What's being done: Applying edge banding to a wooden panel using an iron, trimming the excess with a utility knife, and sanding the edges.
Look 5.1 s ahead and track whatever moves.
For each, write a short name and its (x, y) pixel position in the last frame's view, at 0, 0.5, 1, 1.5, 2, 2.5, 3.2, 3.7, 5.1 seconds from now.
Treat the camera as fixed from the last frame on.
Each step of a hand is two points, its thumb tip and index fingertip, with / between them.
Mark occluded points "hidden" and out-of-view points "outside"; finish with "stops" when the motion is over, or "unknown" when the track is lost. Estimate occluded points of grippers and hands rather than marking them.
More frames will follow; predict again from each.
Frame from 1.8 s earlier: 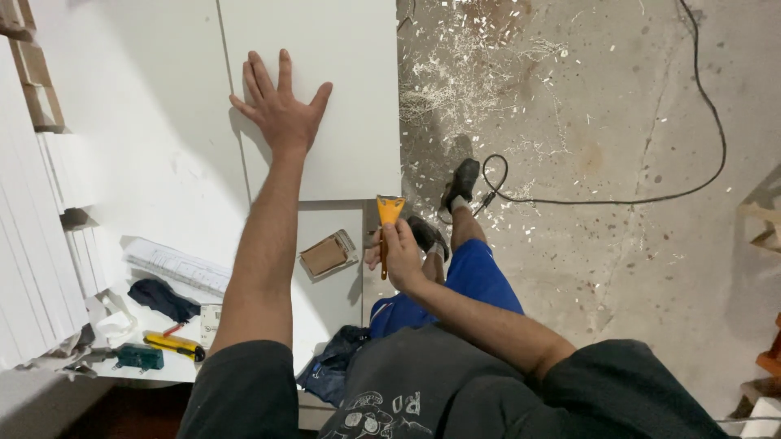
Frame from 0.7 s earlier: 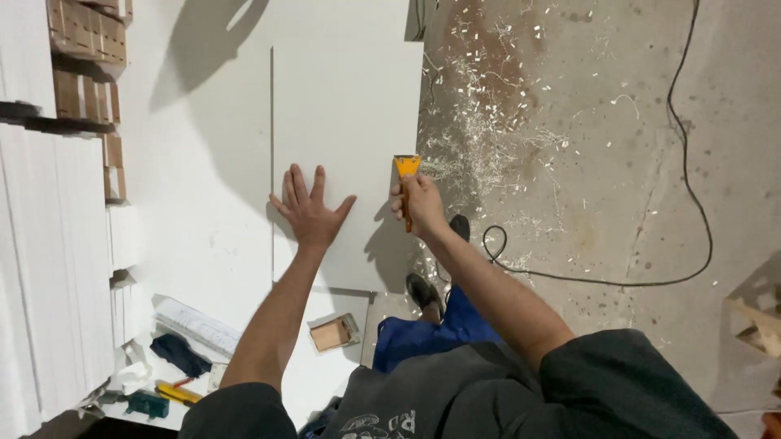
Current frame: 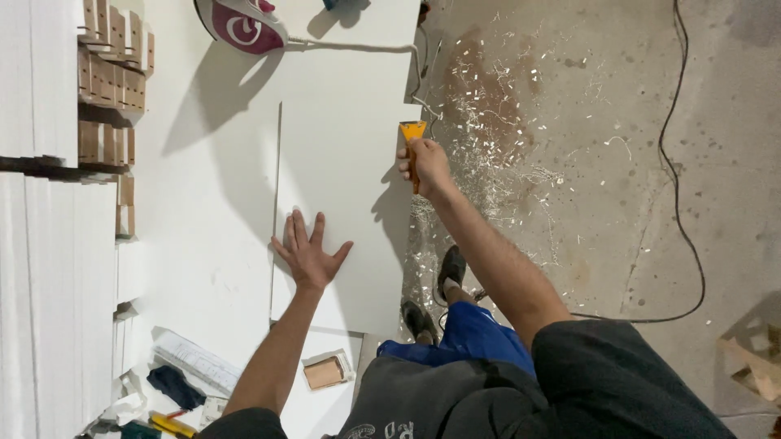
yellow scraper: (414, 145) (463, 169) (463, 306) (339, 426) (323, 412) stops
sanding block: (326, 371) (326, 371) (326, 371) (326, 371) (328, 360) (413, 340) (404, 239) (397, 316) (420, 127)
left hand: (351, 243)/(322, 217) (348, 241)/(320, 216) (473, 295)/(466, 282) (279, 338)/(274, 338) (236, 390)/(219, 387) (344, 266)/(323, 244) (356, 243)/(329, 214) (355, 240)/(329, 213) (364, 249)/(336, 213)
right hand: (414, 140)/(409, 143) (463, 171)/(457, 168) (464, 318)/(462, 301) (342, 433)/(340, 425) (313, 386)/(300, 373) (420, 332)/(416, 314) (401, 264)/(406, 248) (398, 317)/(397, 303) (414, 151)/(417, 136)

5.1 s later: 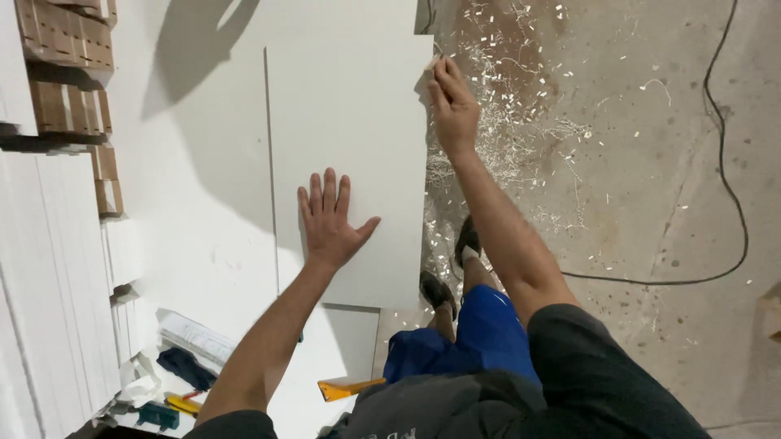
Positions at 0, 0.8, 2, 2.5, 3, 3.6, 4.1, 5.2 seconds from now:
sanding block: (436, 66) (422, 86) (399, 195) (402, 306) (403, 227) (401, 253) (345, 352) (363, 347)
left hand: (378, 215)/(344, 176) (379, 215)/(346, 176) (379, 216)/(345, 180) (377, 217)/(347, 181) (377, 216)/(347, 180) (380, 216)/(349, 181) (364, 206)/(343, 182) (364, 209)/(344, 186)
right hand: (431, 96)/(433, 77) (418, 93)/(413, 75) (405, 312)/(399, 306) (403, 310)/(399, 306) (400, 241)/(401, 225) (405, 263)/(398, 250) (348, 359)/(344, 349) (405, 156)/(420, 135)

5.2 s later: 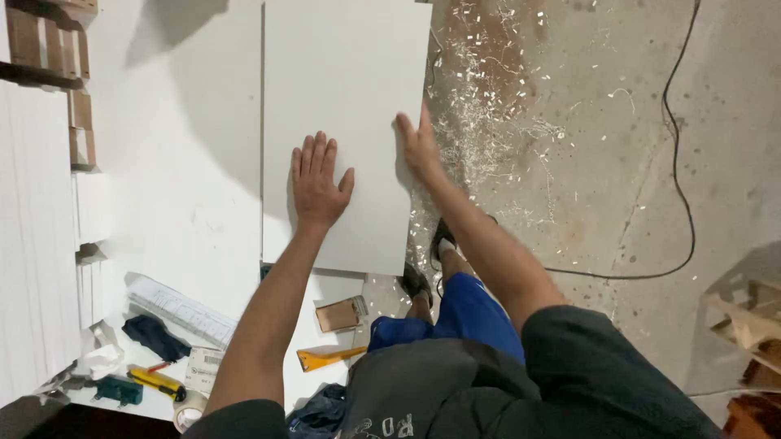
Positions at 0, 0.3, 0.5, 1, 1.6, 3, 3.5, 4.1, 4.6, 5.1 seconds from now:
white edge-banded panel: (342, 139) (342, 139) (342, 139) (342, 139) (342, 139) (336, 136) (304, 150) outside outside outside
left hand: (352, 168)/(334, 141) (353, 167)/(335, 141) (353, 167)/(335, 140) (353, 165)/(336, 139) (353, 162)/(337, 135) (391, 255)/(391, 260) (370, 293)/(365, 293) outside outside outside
right hand: (398, 116)/(413, 99) (386, 281)/(389, 267) (413, 271)/(414, 278) (401, 229)/(407, 225) (415, 98)/(423, 101) (409, 24)/(415, 31) (383, 26)/(374, 22) outside outside outside

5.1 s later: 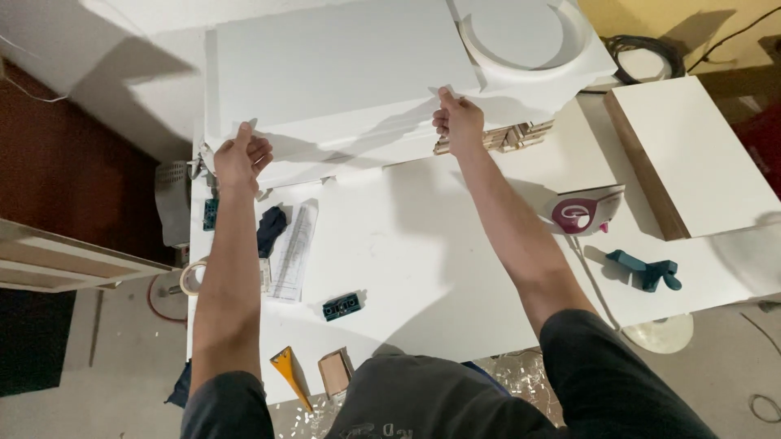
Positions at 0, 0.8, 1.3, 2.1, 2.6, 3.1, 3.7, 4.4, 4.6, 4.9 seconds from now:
white panel with raw chipboard edge: (696, 155) (696, 155) (688, 157) (697, 211) (724, 186) (543, 209) (451, 237) (457, 232) (453, 240) (432, 250)
left hand: (243, 122)/(249, 140) (434, 294)/(432, 304) (569, 320)/(558, 329) (668, 241)/(646, 240) (712, 199)/(707, 201) (507, 300)/(474, 288) (378, 302)/(359, 306) (383, 281)/(364, 279) (381, 299)/(363, 300) (360, 302)/(343, 303)
right hand: (442, 88)/(445, 106) (653, 235)/(638, 253) (743, 214)/(724, 240) outside/(770, 283) outside (707, 215)/(716, 203) (548, 229)/(553, 207) (550, 227)/(561, 213) (546, 230)/(557, 222) (527, 232)/(538, 220)

